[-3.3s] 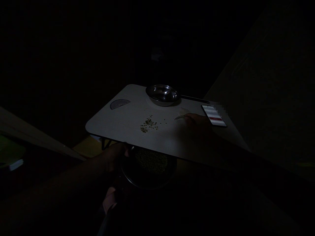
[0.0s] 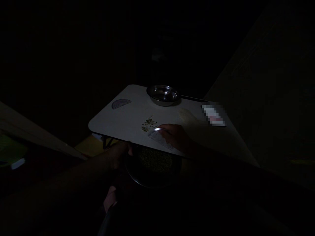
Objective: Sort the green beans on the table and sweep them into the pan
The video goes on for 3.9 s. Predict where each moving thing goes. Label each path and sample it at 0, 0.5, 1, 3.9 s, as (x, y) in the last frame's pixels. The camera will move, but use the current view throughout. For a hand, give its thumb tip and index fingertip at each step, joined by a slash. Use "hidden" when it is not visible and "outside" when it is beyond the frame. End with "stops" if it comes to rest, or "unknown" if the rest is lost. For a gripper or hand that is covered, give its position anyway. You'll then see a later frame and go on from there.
clear plastic protractor: (158, 137) (164, 122) (158, 121) (151, 129)
right hand: (161, 131)/(156, 131) (168, 117)/(164, 117) (159, 116)/(157, 116) (152, 124)/(149, 125)

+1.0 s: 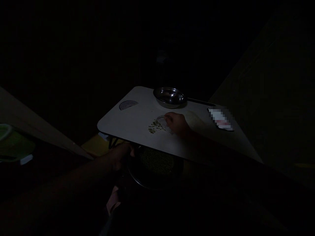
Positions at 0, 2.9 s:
clear plastic protractor: (163, 123) (157, 131)
right hand: (165, 118)/(162, 117) (158, 126)/(155, 127)

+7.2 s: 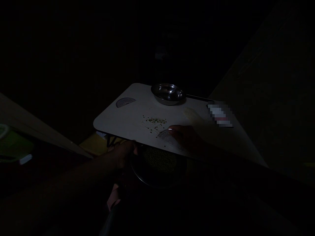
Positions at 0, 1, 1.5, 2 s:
clear plastic protractor: (167, 136) (163, 136) (163, 134) (161, 132)
metal pan of green beans: (158, 166) (157, 165) (155, 165) (151, 164)
left hand: (138, 153)/(133, 146) (135, 152)/(131, 146) (135, 153)/(130, 149) (131, 154)/(127, 151)
right hand: (170, 131)/(166, 132) (165, 130)/(161, 131) (165, 128)/(162, 128) (163, 126)/(159, 127)

